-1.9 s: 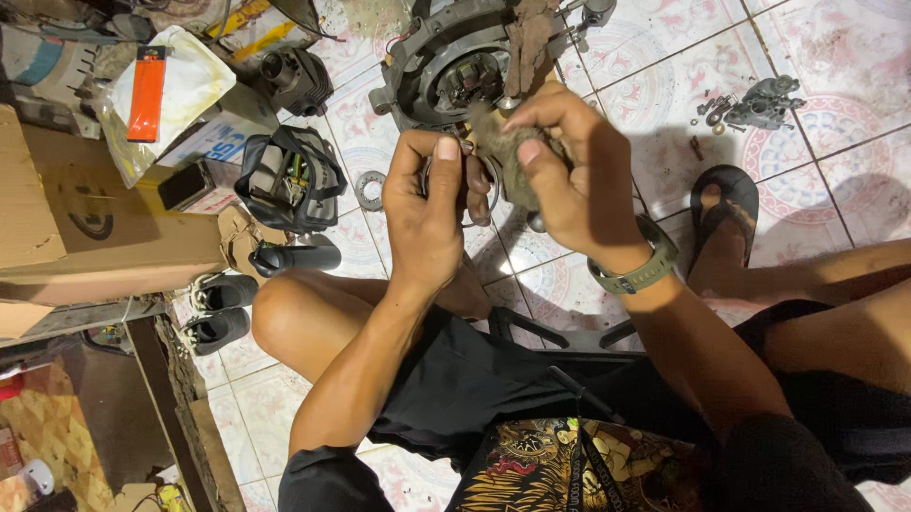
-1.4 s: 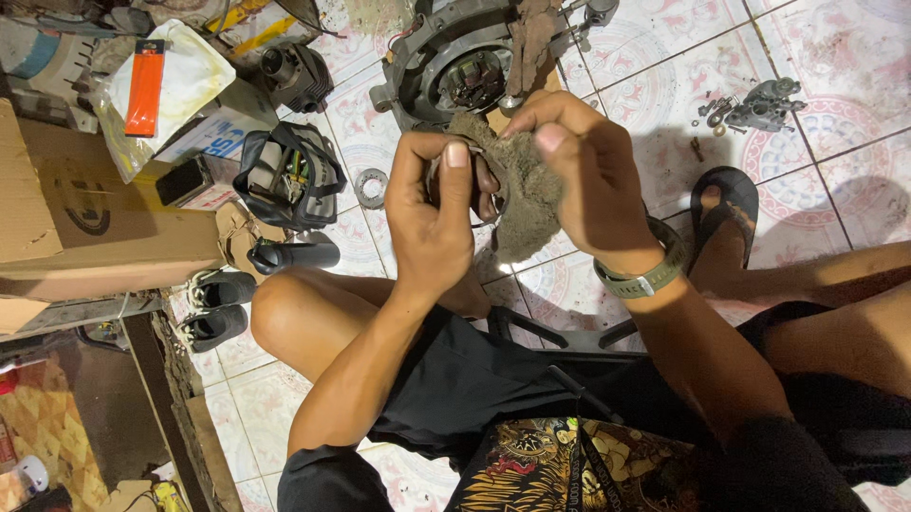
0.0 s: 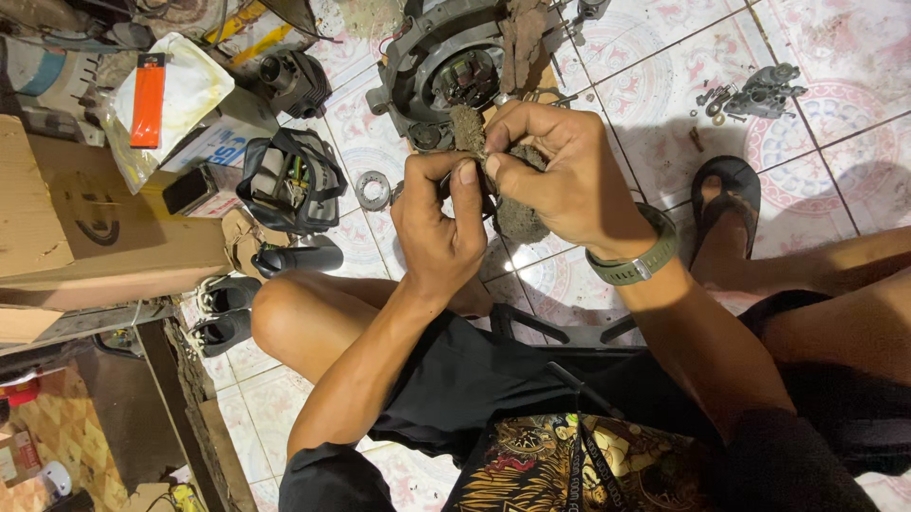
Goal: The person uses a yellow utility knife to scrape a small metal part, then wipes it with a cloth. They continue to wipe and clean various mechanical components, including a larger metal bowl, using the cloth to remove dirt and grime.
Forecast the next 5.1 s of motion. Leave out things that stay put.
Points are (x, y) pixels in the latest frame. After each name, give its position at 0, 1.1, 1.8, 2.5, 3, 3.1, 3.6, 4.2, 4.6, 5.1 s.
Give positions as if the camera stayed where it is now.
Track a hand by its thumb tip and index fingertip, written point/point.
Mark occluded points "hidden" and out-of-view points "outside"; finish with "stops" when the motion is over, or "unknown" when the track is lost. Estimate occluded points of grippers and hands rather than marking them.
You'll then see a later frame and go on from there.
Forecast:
dirty olive-brown cloth: (510, 199) (503, 183) (495, 191) (522, 199) (500, 219) (501, 215) (503, 210) (500, 199) (500, 205) (497, 210)
thin metal piston ring: (467, 185) (449, 178) (451, 185) (463, 201) (453, 213) (450, 212) (456, 202) (459, 202) (456, 210) (453, 214)
left hand: (457, 164)/(467, 161) (421, 142)/(437, 156) (438, 153)/(444, 163) (440, 163)/(464, 168) (427, 178)/(433, 168) (437, 176)/(418, 164) (436, 194)/(423, 150) (507, 229)/(425, 152) (508, 229)/(423, 165) (503, 228)/(415, 174)
right hand: (500, 168)/(490, 158) (517, 145)/(510, 142) (492, 157)/(498, 156) (489, 172)/(490, 147) (437, 282)/(453, 149) (441, 277)/(450, 148) (470, 266)/(464, 150) (468, 221)/(464, 150) (460, 237)/(464, 158) (459, 249)/(456, 169)

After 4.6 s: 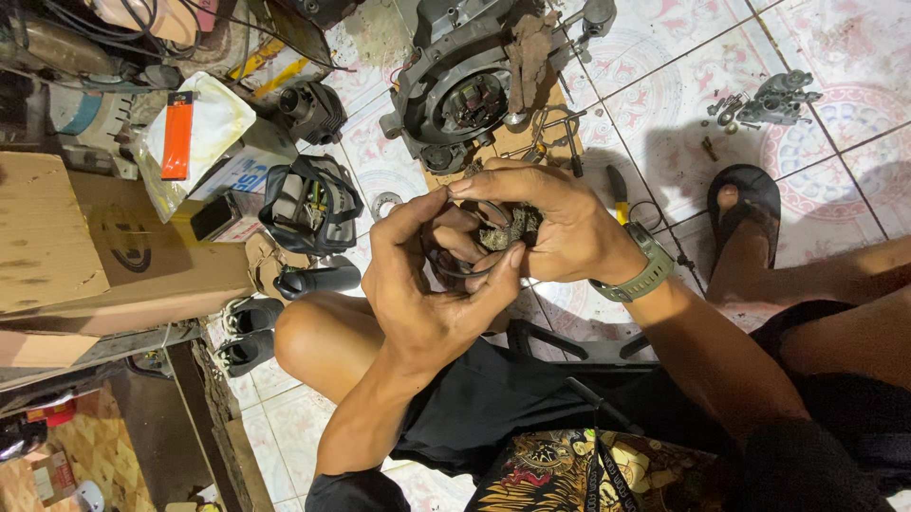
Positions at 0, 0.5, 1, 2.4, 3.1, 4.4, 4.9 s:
dirty olive-brown cloth: (510, 229) (507, 234) (536, 235) (531, 239) (532, 223) (372, 167) (337, 169)
thin metal piston ring: (467, 236) (465, 240) (467, 207) (473, 213) (476, 195) (606, 55) (596, 78)
left hand: (518, 253)/(434, 195) (514, 253)/(426, 204) (422, 231)/(404, 207) (462, 208)/(460, 205) (463, 205)/(457, 188) (318, 163)/(328, 160) (260, 173)/(281, 142)
right hand: (472, 261)/(473, 186) (472, 273)/(466, 197) (495, 243)/(471, 203) (472, 265)/(494, 171) (477, 241)/(473, 138) (635, 75)/(622, 67) (605, 74)/(612, 69)

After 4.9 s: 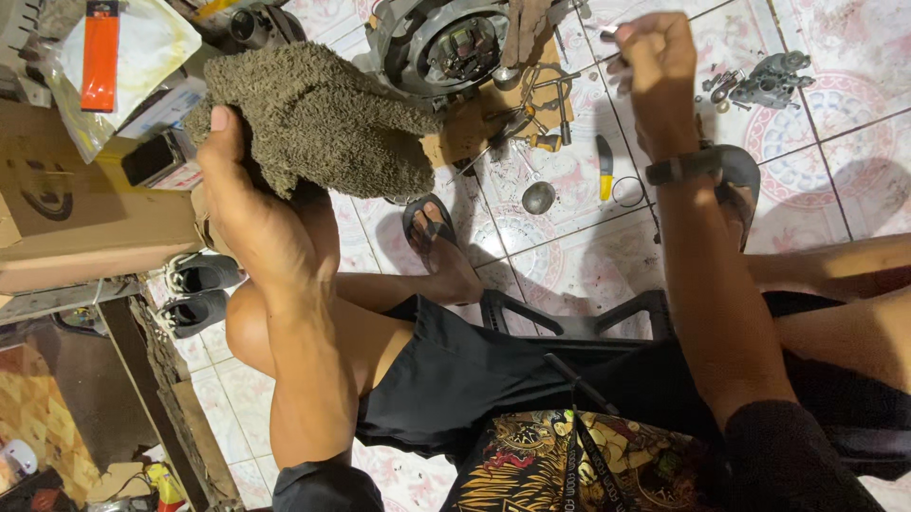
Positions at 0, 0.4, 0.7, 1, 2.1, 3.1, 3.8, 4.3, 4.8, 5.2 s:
dirty olive-brown cloth: (316, 121) (329, 124) (330, 128) (326, 139) (369, 135) (370, 157) (486, 202) (507, 223) (491, 172) (490, 180)
thin metal piston ring: (612, 38) (582, 118) (560, 142) hidden hidden hidden hidden hidden hidden hidden
round-topped metal piston: (538, 198) (538, 198) (538, 198) (538, 198) (538, 198) (537, 199) (552, 137) (557, 132) (582, 132) (568, 133)
left hand: (216, 118)/(243, 78) (236, 123)/(255, 97) (236, 131)/(256, 99) (216, 125)/(248, 96) (290, 126)/(284, 115) (281, 127)/(300, 116) (458, 161)/(470, 153) (486, 211)/(477, 194) (494, 159)/(462, 138) (474, 146)/(462, 121)
right hand: (623, 34)/(631, 30) (569, 109)/(583, 107) (551, 154)/(563, 149) (549, 156)/(565, 142) (647, 132)/(645, 127) (533, 220)/(538, 184) (567, 152)/(560, 122) (573, 153)/(563, 113) (608, 150)/(569, 105) (584, 150)/(564, 114)

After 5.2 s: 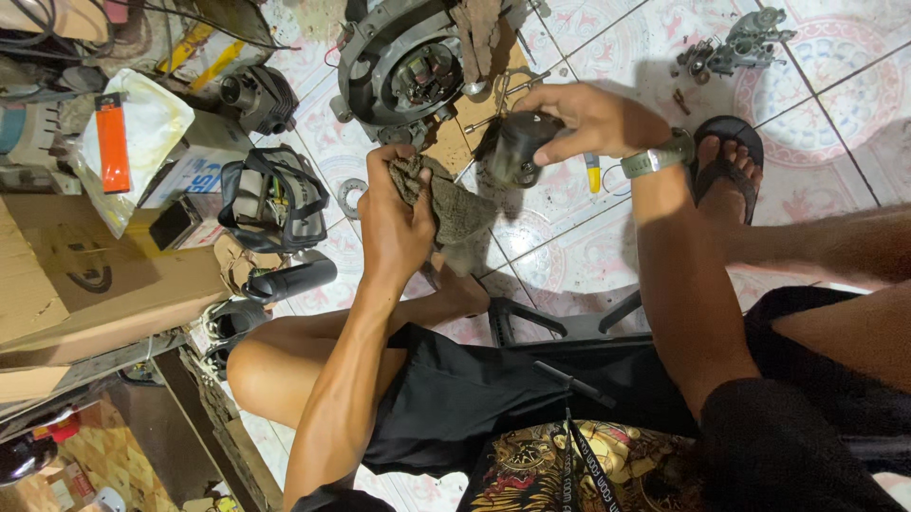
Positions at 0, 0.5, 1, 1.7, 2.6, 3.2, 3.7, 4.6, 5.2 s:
dirty olive-brown cloth: (447, 206) (399, 73) (390, 16) (402, 25) (403, 19) (385, 29) stops
round-topped metal piston: (520, 146) (560, 117) outside outside (511, 5) (516, 90) (504, 175) (503, 213) (502, 231)
left hand: (425, 177)/(408, 157) (358, 64)/(336, 46) outside outside outside (447, 159)/(412, 37) (514, 226)/(463, 122) (475, 217)/(462, 162) (418, 224)/(442, 158)
right hand: (539, 159)/(515, 127) (542, 155)/(537, 121) (550, 120)/(552, 69) (535, 96)/(553, 30) (526, 115)/(543, 21) (521, 157)/(531, 53) (477, 206)/(516, 99) (490, 233)/(506, 138) (509, 251)/(503, 142)

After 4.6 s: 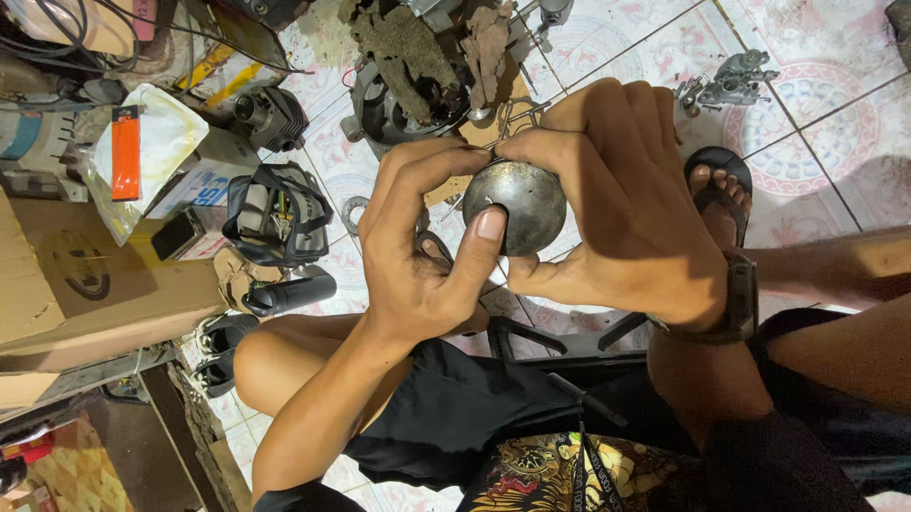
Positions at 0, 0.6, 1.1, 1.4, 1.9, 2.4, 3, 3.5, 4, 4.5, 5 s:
dirty olive-brown cloth: (406, 57) (406, 57) (406, 57) (406, 57) (369, 19) (421, 130) (532, 148) (524, 186) (517, 199) (535, 258) (526, 253)
round-topped metal piston: (514, 208) (514, 215) (485, 196) (319, 163) (340, 187) (417, 183) (446, 191) (450, 199) (458, 194) (440, 227) (439, 231)
left hand: (488, 211)/(476, 164) (437, 215)/(457, 160) (498, 235)/(457, 156) (374, 191)/(288, 144) (376, 191)/(311, 149) (450, 207)/(389, 143) (485, 214)/(423, 148) (483, 188)/(442, 151) (492, 188)/(444, 151) (521, 240)/(431, 174) (512, 232)/(416, 182)
right hand: (498, 234)/(516, 144) (514, 253)/(513, 148) (510, 254)/(483, 133) (537, 31)/(521, 26) (377, 31)/(388, 20) (513, 166)/(466, 111) (611, 153)/(580, 95) (499, 244)/(452, 207) (506, 214)/(496, 213) (563, 248)/(560, 217) (558, 253)/(561, 215)

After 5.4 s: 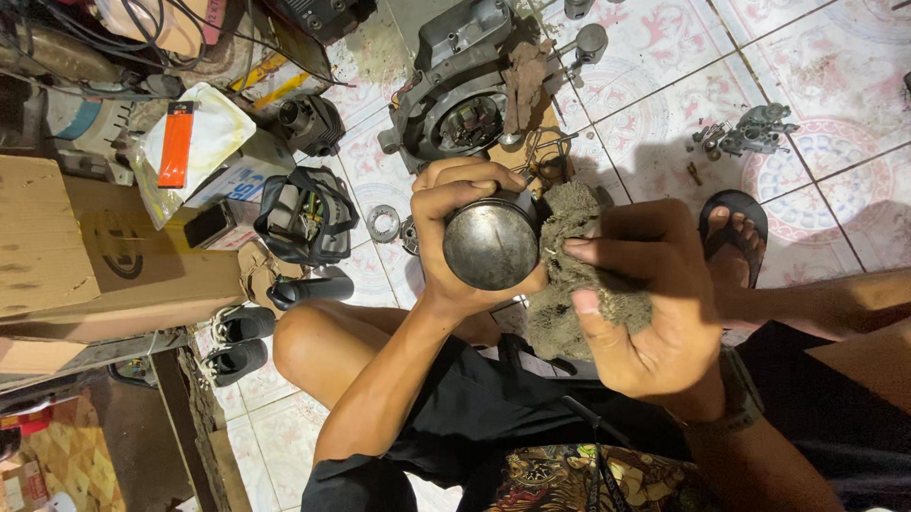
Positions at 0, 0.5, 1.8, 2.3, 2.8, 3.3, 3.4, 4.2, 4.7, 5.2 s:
dirty olive-brown cloth: (576, 273) (567, 226) (574, 261) (569, 288) (579, 312) (594, 306) (593, 307) (543, 354) (551, 350) (549, 346)
round-topped metal piston: (491, 243) (510, 237) (519, 243) (521, 259) (520, 272) (518, 281) (518, 282) (494, 295) stops
left hand: (553, 259)/(481, 196) (559, 276)/(509, 188) (564, 269)/(524, 202) (554, 260)/(523, 213) (565, 291)/(527, 224) (563, 314)/(529, 233) (561, 318)/(530, 235) (503, 352)/(500, 254) (521, 345)/(501, 251) (515, 338)/(503, 252)
right hand: (582, 291)/(577, 250) (536, 257)/(551, 174) (536, 272)/(542, 208) (542, 224)/(568, 225) (576, 246)/(586, 249) (572, 266)/(595, 256) (570, 266)/(592, 259) (545, 308)/(570, 299) (550, 306)/(577, 297) (546, 305)/(577, 297)

